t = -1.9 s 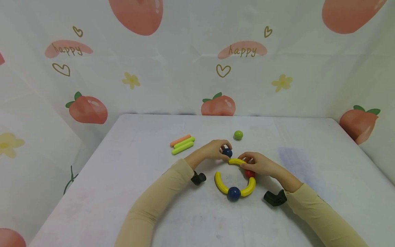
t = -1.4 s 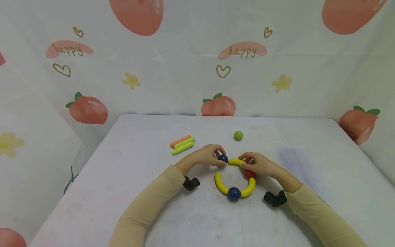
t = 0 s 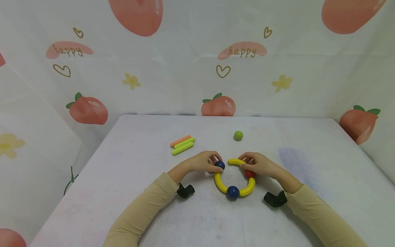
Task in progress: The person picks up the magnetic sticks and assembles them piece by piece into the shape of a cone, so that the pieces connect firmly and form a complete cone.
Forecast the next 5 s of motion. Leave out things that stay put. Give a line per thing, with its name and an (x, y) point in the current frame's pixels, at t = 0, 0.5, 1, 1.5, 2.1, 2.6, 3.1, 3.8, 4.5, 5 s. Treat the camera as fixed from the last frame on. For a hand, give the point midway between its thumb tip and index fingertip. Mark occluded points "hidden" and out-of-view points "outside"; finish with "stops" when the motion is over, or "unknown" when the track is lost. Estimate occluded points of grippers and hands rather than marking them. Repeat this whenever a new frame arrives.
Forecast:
blue magnetic ball: (220, 166) (221, 165) (221, 165) (219, 161) (219, 158) (221, 152) (222, 149) stops
blue magnetic ball: (233, 193) (230, 192) (228, 191) (221, 188) (218, 184) (216, 174) (214, 168) (214, 165) stops
red magnetic ball: (250, 174) (248, 174) (247, 174) (244, 173) (243, 172) (241, 167) (240, 165) stops
curved yellow magnetic stick: (237, 162) (234, 161) (233, 162) (233, 161) (233, 160) (234, 155) (233, 153) stops
curved yellow magnetic stick: (219, 183) (218, 181) (217, 180) (213, 175) (211, 171) (212, 162) (213, 155) stops
curved yellow magnetic stick: (249, 188) (246, 188) (244, 188) (236, 188) (233, 186) (230, 179) (227, 175) stops
left hand: (221, 167) (221, 166) (221, 165) (219, 161) (218, 158) (215, 154) (212, 157) (212, 155) (208, 153) (195, 147)

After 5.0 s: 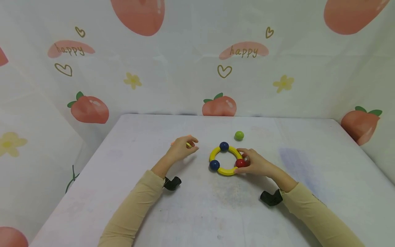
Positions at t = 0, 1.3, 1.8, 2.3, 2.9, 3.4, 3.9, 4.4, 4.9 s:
lime green magnetic stick: hidden (188, 150) (192, 147) (199, 145) (209, 142) (220, 137) (225, 136) stops
left hand: (196, 146) (185, 151) (190, 148) (199, 145) (209, 141) (219, 137) (224, 136) stops

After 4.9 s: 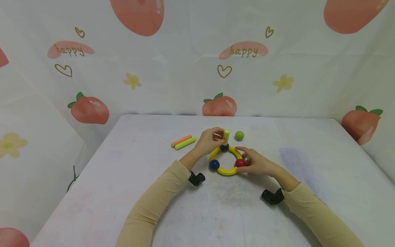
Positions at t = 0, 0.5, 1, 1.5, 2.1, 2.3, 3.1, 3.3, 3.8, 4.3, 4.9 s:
blue magnetic ball: (225, 148) (225, 148) (226, 148) (232, 149) (234, 149) (234, 149) (238, 151) stops
blue magnetic ball: (214, 165) (212, 164) (210, 161) (212, 156) (212, 155) (212, 155) (215, 153) stops
red magnetic ball: (240, 163) (238, 165) (236, 167) (233, 168) stops
curved yellow magnetic stick: (235, 152) (234, 152) (235, 153) (238, 155) (240, 159) (240, 159) (243, 162) stops
curved yellow magnetic stick: (214, 152) (214, 152) (216, 151) (223, 147) (222, 147) (222, 147) (226, 148) stops
curved yellow magnetic stick: (227, 172) (225, 172) (221, 171) (219, 168) stops
lime green magnetic stick: (226, 137) (226, 137) (228, 138) (234, 138) (236, 138) (236, 138) (240, 140) stops
lime green magnetic stick: (185, 143) (185, 143) (185, 143) (185, 143) (185, 143) (186, 143) (190, 142) (188, 144) (187, 145) (189, 146) (198, 144)
left hand: (225, 137) (226, 137) (227, 138) (224, 142) (208, 142) (203, 140) (187, 141) (186, 143) (185, 145) (187, 147) (196, 144)
right hand: (234, 160) (237, 165) (235, 168) (234, 170) (237, 165) stops

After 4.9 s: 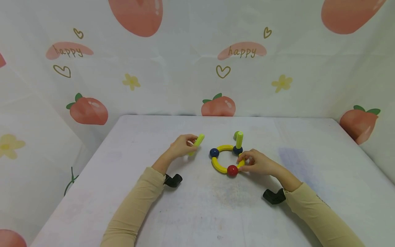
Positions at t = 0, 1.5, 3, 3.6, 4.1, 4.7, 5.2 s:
blue magnetic ball: (238, 151) (238, 151) (238, 151) (239, 155) (239, 155) (239, 156) (240, 160)
red magnetic ball: (232, 171) (232, 171) (231, 171) (226, 173) (226, 173) (225, 173) (219, 169)
curved yellow magnetic stick: (242, 163) (242, 163) (242, 162) (239, 167) (239, 167) (238, 169) (233, 171)
curved yellow magnetic stick: (218, 167) (218, 167) (217, 167) (214, 166) (214, 166) (213, 165) (212, 157)
lime green magnetic stick: (239, 140) (239, 140) (239, 141) (240, 144) (240, 144) (240, 145) (242, 149)
lime green magnetic stick: (197, 143) (215, 141) (215, 142) (215, 141) (215, 142) (215, 141) (220, 138)
left hand: (196, 144) (215, 142) (215, 143) (213, 143) (209, 143) (198, 139) (186, 135)
right hand: (238, 167) (238, 168) (239, 164) (238, 167) (240, 155) (239, 155) (240, 160)

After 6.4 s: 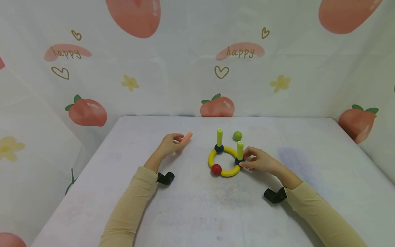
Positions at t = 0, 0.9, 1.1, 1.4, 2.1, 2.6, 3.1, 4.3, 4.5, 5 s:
blue magnetic ball: (239, 161) (239, 161) (239, 161) (239, 161) (239, 161) (239, 161) (239, 162) (223, 169) (222, 170) (219, 170)
red magnetic ball: (216, 169) (216, 170) (216, 170) (216, 170) (216, 170) (216, 170) (217, 170) (202, 157) stops
curved yellow magnetic stick: (231, 173) (231, 173) (231, 173) (231, 173) (231, 173) (231, 173) (231, 173) (208, 170) (207, 170) (204, 168)
curved yellow magnetic stick: (231, 151) (231, 151) (231, 151) (231, 151) (231, 151) (231, 151) (231, 151) (228, 156) stops
curved yellow magnetic stick: (211, 157) (211, 158) (211, 158) (211, 158) (211, 158) (211, 158) (211, 158) (208, 148) stops
lime green magnetic stick: (240, 150) (240, 151) (240, 151) (240, 151) (240, 151) (240, 151) (240, 151) (222, 156) (222, 156) (218, 156)
orange magnetic stick: (185, 141) (202, 149) (206, 151) (209, 155) (216, 159) (217, 159) (216, 159) (199, 146) (198, 146) (196, 145)
left hand: (184, 139) (202, 151) (206, 154) (209, 158) (216, 162) (217, 165) (216, 168) (199, 157) (199, 157) (196, 156)
right hand: (240, 163) (240, 162) (240, 162) (240, 163) (240, 163) (241, 162) (240, 163) (227, 170) (229, 167) (242, 141)

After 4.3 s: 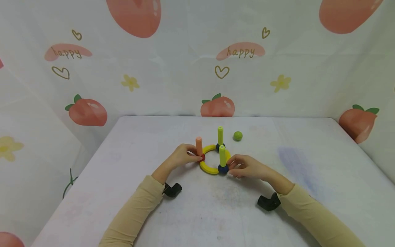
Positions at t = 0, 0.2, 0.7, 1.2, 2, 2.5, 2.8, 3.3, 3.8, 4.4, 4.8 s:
blue magnetic ball: (220, 147) (220, 147) (219, 146) (219, 146) (219, 146) (220, 146) (222, 146) (226, 147) stops
curved yellow magnetic stick: (228, 156) (228, 156) (226, 157) (225, 157) (225, 158) (227, 157) (229, 158) (233, 159) stops
curved yellow magnetic stick: (209, 148) (209, 148) (206, 148) (207, 148) (207, 147) (208, 148) (210, 148) (215, 148) (218, 149) stops
lime green magnetic stick: (222, 156) (222, 156) (218, 156) (218, 156) (219, 156) (220, 156) (222, 156) (227, 157) (230, 158) stops
lime green magnetic stick: (220, 135) (220, 135) (218, 135) (218, 135) (218, 136) (220, 136) (222, 136) (227, 137) (229, 138) stops
orange magnetic stick: (199, 146) (199, 146) (196, 145) (196, 145) (196, 145) (198, 145) (200, 145) (205, 146) (210, 147) stops
green magnetic ball: (238, 136) (238, 136) (238, 136) (238, 136) (238, 135) (239, 134) (240, 131) (240, 126) (234, 125) (230, 127) (231, 127)
left hand: (199, 157) (199, 157) (196, 156) (196, 156) (196, 156) (198, 156) (200, 156) (204, 156) (207, 158) (208, 158) (208, 153)
right hand: (227, 170) (229, 167) (242, 141) (237, 134) (233, 134) (235, 133) (236, 130) (236, 124) (230, 125) (226, 126) (227, 126)

